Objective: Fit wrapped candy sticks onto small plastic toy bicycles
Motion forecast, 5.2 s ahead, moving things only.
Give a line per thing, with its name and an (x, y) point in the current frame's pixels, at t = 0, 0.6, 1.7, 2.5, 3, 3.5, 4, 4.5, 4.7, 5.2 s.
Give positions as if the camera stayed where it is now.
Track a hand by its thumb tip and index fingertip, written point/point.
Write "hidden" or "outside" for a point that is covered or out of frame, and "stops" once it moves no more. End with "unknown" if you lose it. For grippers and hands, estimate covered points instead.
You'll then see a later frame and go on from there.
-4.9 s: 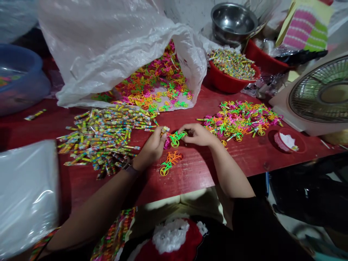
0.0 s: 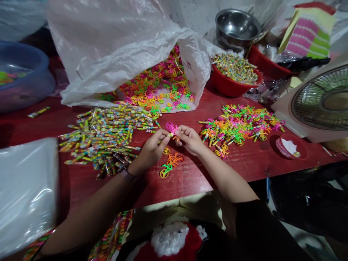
pink and orange toy bicycle: (173, 132) (170, 133) (155, 131) (158, 132) (161, 130) (160, 130) (161, 131) (161, 132) (163, 133) (165, 132)
wrapped candy stick: (169, 136) hidden hidden hidden (162, 135) (161, 134) (164, 137) (162, 137) (165, 140) (170, 145)
left hand: (170, 137)/(171, 138) (166, 140)/(168, 139) (163, 137)/(157, 128) (168, 138)/(165, 139) (169, 136)/(164, 148) (168, 136)/(164, 147) (172, 140)/(167, 148) (169, 141)/(166, 135) (166, 137)/(165, 135) (168, 135)/(170, 132)
right hand: (175, 131)/(177, 135) (172, 133)/(174, 137) (171, 136)/(170, 131) (174, 142)/(168, 136) (176, 138)/(175, 131) (177, 137)/(176, 132) (171, 139)/(174, 126) (171, 139)/(170, 132) stops

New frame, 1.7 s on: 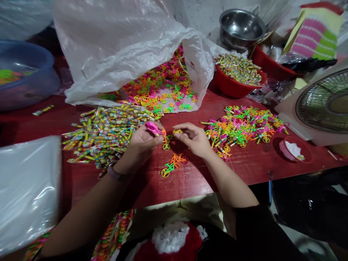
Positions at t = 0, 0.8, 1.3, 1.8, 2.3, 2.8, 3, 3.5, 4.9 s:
pink and orange toy bicycle: (158, 131) (161, 132) (164, 131) (163, 130) (164, 132) (164, 132) (166, 133) (168, 133) (163, 138)
wrapped candy stick: hidden hidden (165, 136) (164, 135) (166, 138) (165, 138) (167, 140) (172, 145) (168, 150)
left hand: (166, 138)/(160, 129) (171, 139)/(168, 139) (172, 137)/(166, 149) (171, 136)/(167, 148) (175, 141)/(170, 149) (172, 142)/(169, 136) (169, 138)/(168, 136) (171, 136)/(172, 132) (171, 136)/(172, 139)
right hand: (174, 137)/(173, 131) (177, 143)/(171, 136) (179, 139)/(178, 132) (180, 137)/(179, 133) (173, 140)/(177, 127) (174, 140)/(172, 133) (175, 141)/(173, 134) (175, 141)/(174, 133) (176, 145)/(172, 141)

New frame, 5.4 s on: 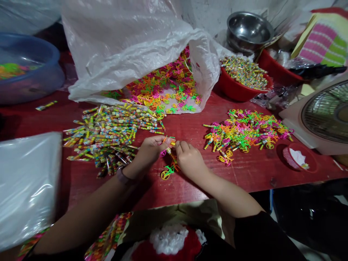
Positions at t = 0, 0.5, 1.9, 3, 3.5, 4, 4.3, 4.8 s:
green toy bicycle with yellow wheels: hidden hidden hidden (187, 129) (180, 131) (178, 133) (176, 134) (176, 136)
wrapped candy stick: hidden hidden hidden (156, 130) (174, 134) (173, 135) (172, 135) (174, 138)
wrapped candy stick: hidden hidden hidden hidden hidden hidden (156, 135) (164, 139)
left hand: (175, 142)/(175, 143) (171, 137)/(174, 138) (155, 127)/(155, 124) (154, 138)/(161, 133) (172, 139)/(170, 135) (169, 140)/(167, 140) (161, 143)/(168, 147) (161, 147)/(171, 149)
right hand: (176, 150)/(175, 147) (172, 143)/(173, 143) unknown

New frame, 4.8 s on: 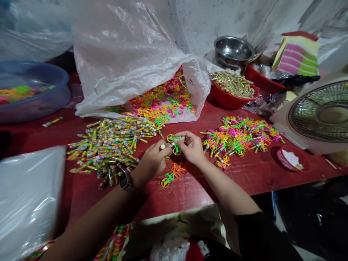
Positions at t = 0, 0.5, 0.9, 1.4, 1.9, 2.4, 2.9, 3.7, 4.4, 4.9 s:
green toy bicycle with yellow wheels: (174, 144) (204, 130) hidden hidden hidden hidden hidden hidden hidden hidden
green toy bicycle with pink wheels: hidden hidden hidden (180, 123) (191, 133) (173, 142) (176, 145) hidden hidden hidden
orange toy bicycle with yellow wheels: hidden hidden hidden hidden (185, 134) (185, 134) (185, 134) (185, 134) (186, 138) (177, 144)
wrapped candy stick: (172, 145) (199, 138) hidden hidden hidden hidden hidden hidden hidden hidden
wrapped candy stick: (163, 146) (155, 141) (145, 134) (156, 137) (169, 145) (166, 147) (172, 147) hidden hidden hidden
wrapped candy stick: hidden hidden hidden hidden hidden hidden hidden hidden (154, 144) (171, 147)
left hand: (160, 155)/(170, 156) (159, 148)/(171, 144) (156, 141)/(161, 129) (158, 138)/(159, 128) (172, 148)/(173, 144) (171, 146)/(172, 145) (173, 149)/(176, 148) (152, 138)/(146, 140) (155, 146)/(150, 147) (170, 150)/(172, 148)
right hand: (174, 140)/(175, 137) (205, 132)/(204, 128) (175, 114)/(172, 108) (178, 124)/(181, 127) (192, 131)/(193, 135) (171, 145)/(175, 148) (176, 142)/(179, 144) (220, 127)/(226, 121) (181, 136)/(185, 139) (177, 141)/(179, 143)

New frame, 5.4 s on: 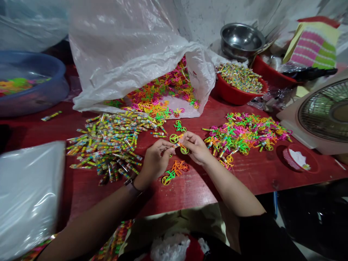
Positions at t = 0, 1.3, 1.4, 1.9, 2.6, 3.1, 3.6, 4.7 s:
green toy bicycle with yellow and green wheels: (180, 127) (182, 135) (183, 136) (179, 134) (178, 142) (176, 148) (183, 141) hidden
green toy bicycle with red and pink wheels: (178, 112) (178, 112) (178, 112) (178, 112) (178, 112) (178, 112) (178, 112) (177, 122)
wrapped candy stick: hidden (152, 137) (152, 137) (172, 146) (175, 145) (174, 150) (180, 144) hidden
wrapped candy stick: hidden hidden hidden hidden hidden hidden (164, 148) (161, 133)
left hand: (173, 148)/(173, 147) (161, 142)/(158, 141) (158, 141)/(157, 141) (173, 145)/(177, 144) (175, 147)/(176, 152) (174, 151)/(176, 157) (173, 145)/(175, 150) (162, 135)/(163, 131)
right hand: (179, 141)/(183, 141) (180, 139)/(182, 134) (184, 139)/(184, 134) (180, 136)/(180, 138) (180, 141)/(182, 145) (178, 148)/(182, 150) (189, 139)/(193, 143) (171, 122)/(178, 125)

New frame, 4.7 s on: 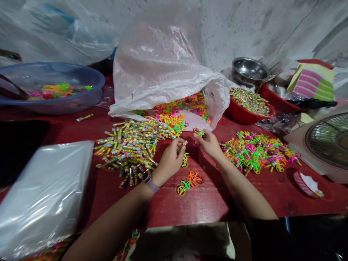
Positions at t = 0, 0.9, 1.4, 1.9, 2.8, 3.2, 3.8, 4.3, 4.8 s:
green toy bicycle with red and pink wheels: (198, 136) (196, 154) (209, 151) hidden hidden hidden hidden hidden hidden
multicolored toy bicycle with yellow wheels: hidden hidden hidden hidden (200, 150) (206, 153) (201, 159) (223, 146) hidden
wrapped candy stick: (183, 144) (190, 154) (202, 157) hidden hidden hidden hidden hidden hidden
wrapped candy stick: hidden hidden hidden hidden (193, 154) (198, 157) (195, 160) (213, 148) hidden
left hand: (184, 146)/(185, 142) (189, 154)/(188, 156) (187, 148)/(188, 143) (174, 145)/(175, 142) (194, 157)/(194, 155) (195, 159)/(196, 157) (196, 162)/(197, 161) (186, 151)/(187, 146) (175, 140)/(175, 136)
right hand: (191, 135)/(196, 138) (193, 152)/(199, 153) (206, 151)/(211, 154) unknown

